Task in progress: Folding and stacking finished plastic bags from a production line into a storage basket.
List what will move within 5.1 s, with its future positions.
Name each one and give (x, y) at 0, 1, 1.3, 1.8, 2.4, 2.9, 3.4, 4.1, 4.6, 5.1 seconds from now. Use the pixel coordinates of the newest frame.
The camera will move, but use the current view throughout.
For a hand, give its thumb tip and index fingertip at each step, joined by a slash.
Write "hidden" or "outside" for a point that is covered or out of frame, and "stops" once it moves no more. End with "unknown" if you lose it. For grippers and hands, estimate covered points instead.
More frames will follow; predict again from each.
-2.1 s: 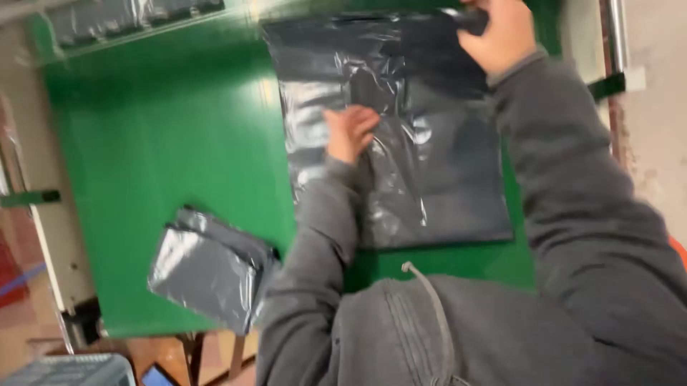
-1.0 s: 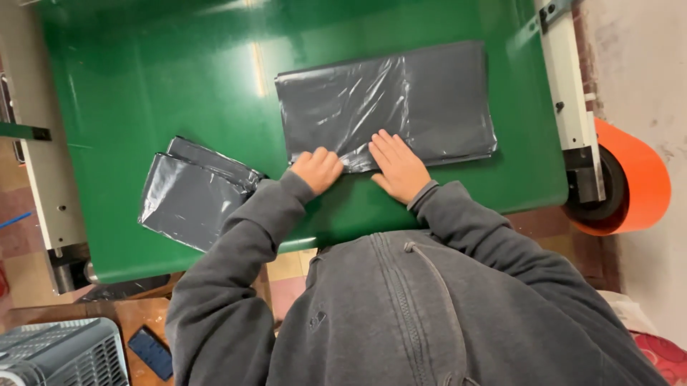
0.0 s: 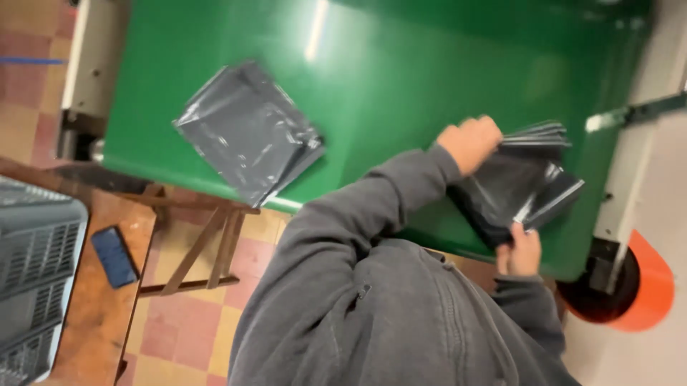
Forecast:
dark gray plastic bag bundle: (517, 184) (323, 123) (313, 129) (286, 170) outside outside outside stops
dark gray plastic bag bundle: hidden hidden hidden hidden hidden hidden hidden hidden (274, 111) (236, 137)
dark gray plastic bag bundle: hidden hidden hidden hidden hidden hidden hidden hidden (434, 140) (503, 80)
left hand: (490, 145)/(488, 139) (279, 96)/(273, 96) (268, 76)/(261, 97) (246, 146)/(239, 136) outside outside (5, 292)/outside (183, 216)/(156, 207) (237, 136)/(253, 137) (220, 197)/(216, 177)
right hand: (508, 235)/(519, 219) (381, 149)/(384, 141) (366, 156)/(375, 144) (310, 164)/(318, 127) outside outside (278, 258)/(275, 258) (407, 224)/(405, 218) (426, 190)/(421, 171) (405, 208)/(404, 139)

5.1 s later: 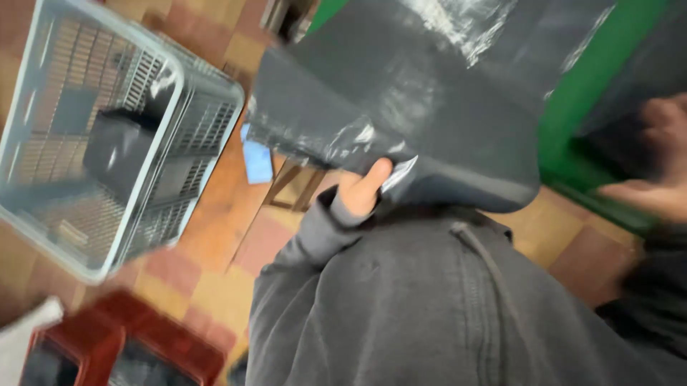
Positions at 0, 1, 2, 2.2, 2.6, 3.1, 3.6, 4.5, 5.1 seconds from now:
dark gray plastic bag bundle: (419, 96) outside outside outside outside outside outside (475, 3) outside
dark gray plastic bag bundle: (639, 96) (639, 96) (639, 96) (639, 96) (639, 96) (639, 96) (639, 96) (639, 96) outside
left hand: (387, 166)/(384, 142) (356, 37)/(341, 27) (362, 9)/outside outside outside outside (364, 34)/(364, 26) outside (517, 87)/(499, 89)
right hand: (605, 208)/(634, 118) (559, 44)/(567, 46) outside outside outside outside/(534, 7) (446, 42)/outside outside outside

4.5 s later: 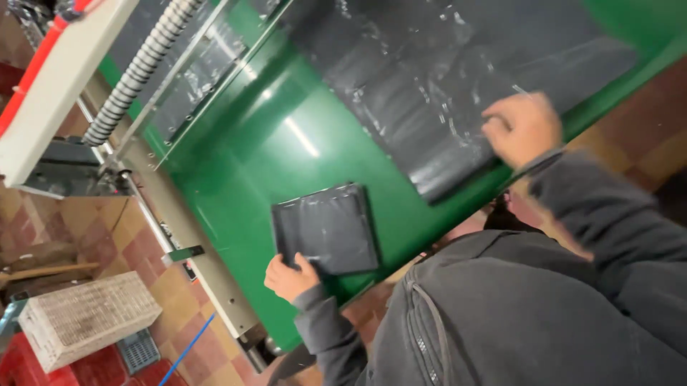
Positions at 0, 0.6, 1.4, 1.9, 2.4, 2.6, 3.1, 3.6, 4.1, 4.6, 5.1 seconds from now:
dark gray plastic bag bundle: (325, 231) (344, 202) (344, 202) (344, 202) (344, 202) (344, 202) (344, 202) (344, 202) (344, 202) hidden hidden
dark gray plastic bag bundle: (451, 80) (436, 77) (440, 37) (452, 29) (456, 66) (456, 72) (520, 70) (527, 71) (475, 121) (380, 213) (412, 250)
left hand: (298, 257)/(280, 256) (397, 199)/(391, 210) (365, 98)/(363, 112) (451, 28)/(443, 30) (334, 104)/(362, 95) (409, 121)/(389, 119) (534, 96)/(516, 103) (478, 86)/(453, 106) (449, 180)/(433, 184) (342, 236)/(333, 245) (390, 259)/(379, 249)
right hand: (491, 120)/(487, 114) (542, 93)/(549, 106) outside outside (550, 42)/(534, 46) (549, 57)/(530, 51) (553, 136)/(533, 129) (582, 77)/(571, 77) (489, 119)/(487, 104) (416, 208)/(411, 195) (430, 217)/(397, 184)

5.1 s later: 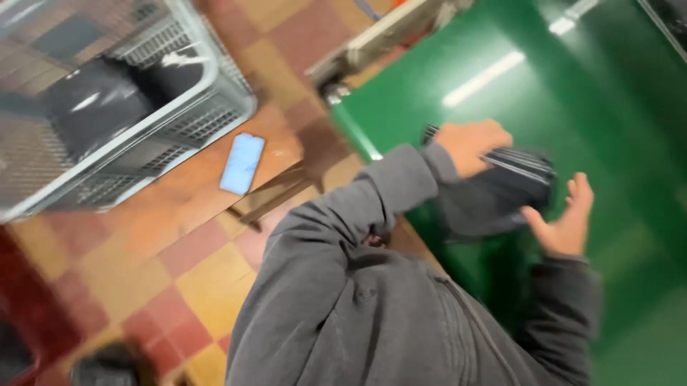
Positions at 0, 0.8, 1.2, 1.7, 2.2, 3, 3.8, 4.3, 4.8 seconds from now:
dark gray plastic bag bundle: (494, 188) (182, 54) (166, 59) (149, 62) (128, 52) stops
dark gray plastic bag bundle: hidden hidden hidden hidden hidden hidden (486, 105) (525, 92) (546, 49)
dark gray plastic bag bundle: hidden hidden hidden hidden hidden hidden (583, 264) (620, 234) (620, 234)
left hand: (495, 163)/(509, 149) (70, 64)/(64, 61) (160, 79)/(153, 41) (144, 85)/(136, 47) (294, 181)/(289, 157) (320, 140)/(307, 119) (398, 162)/(400, 163) (424, 118)/(423, 130) (466, 30)/(448, 1)
right hand: (526, 210)/(579, 177) (215, 66)/(216, 49) (194, 72)/(201, 66) (305, 89)/(299, 86) (429, 218)/(427, 216) (491, 258)/(489, 254) (510, 310)/(523, 305) (479, 235)/(516, 190) (556, 111)/(564, 118)

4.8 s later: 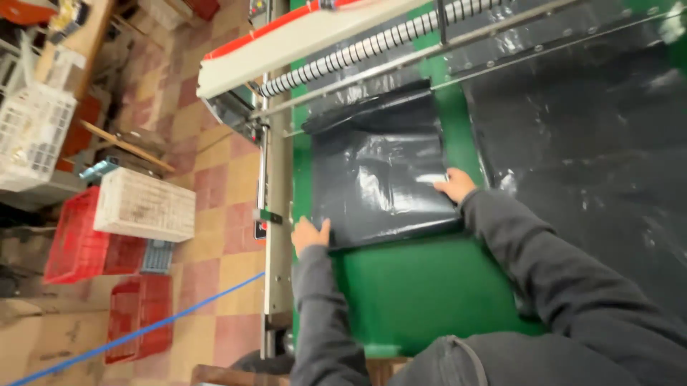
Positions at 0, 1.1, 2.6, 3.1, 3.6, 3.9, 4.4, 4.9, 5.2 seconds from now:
dark gray plastic bag bundle: (381, 172) (417, 240) (398, 270) (398, 270) (413, 261) (421, 257) (457, 277) (412, 250) (406, 254)
dark gray plastic bag bundle: (590, 161) (590, 161) (590, 161) (590, 161) (590, 161) (590, 161) (590, 161) (590, 161) (560, 173)
left hand: (329, 220)/(303, 218) (424, 246)/(415, 228) outside outside (373, 375)/(364, 368) (396, 315)/(385, 300) (435, 276)/(441, 284) (375, 258)/(365, 257) (481, 247)/(466, 242)
right hand: (432, 187)/(443, 182) (433, 160)/(441, 138) unknown

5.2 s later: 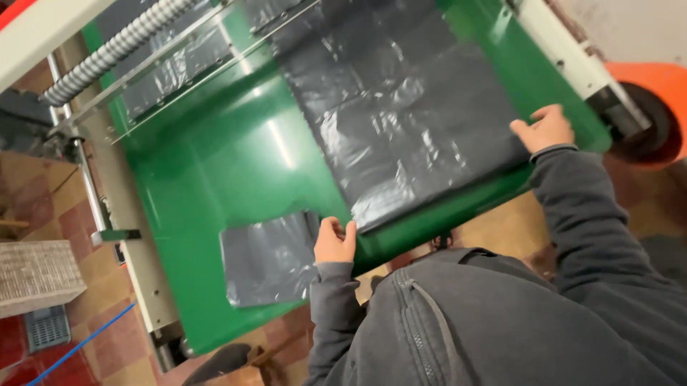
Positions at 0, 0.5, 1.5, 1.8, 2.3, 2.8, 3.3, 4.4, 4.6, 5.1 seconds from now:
dark gray plastic bag bundle: (403, 113) (406, 87) (413, 64) (424, 66) (422, 113) (466, 129) (485, 119) (336, 272) (348, 275) outside
left hand: (349, 225)/(337, 225) (354, 214)/(351, 218) (412, 72)/(403, 58) (291, 96)/(324, 86) (392, 182)/(375, 159) (453, 142)/(453, 155) (436, 124)/(411, 125) (300, 271)/(283, 276) (319, 273)/(297, 271) outside
right hand: (512, 124)/(538, 114) (484, 87)/(491, 89) outside (452, 7)/outside (501, 126)/(482, 111) (491, 186)/(481, 179) (519, 132)/(513, 126) (372, 261)/(371, 245) (382, 264)/(383, 237) outside/(294, 377)

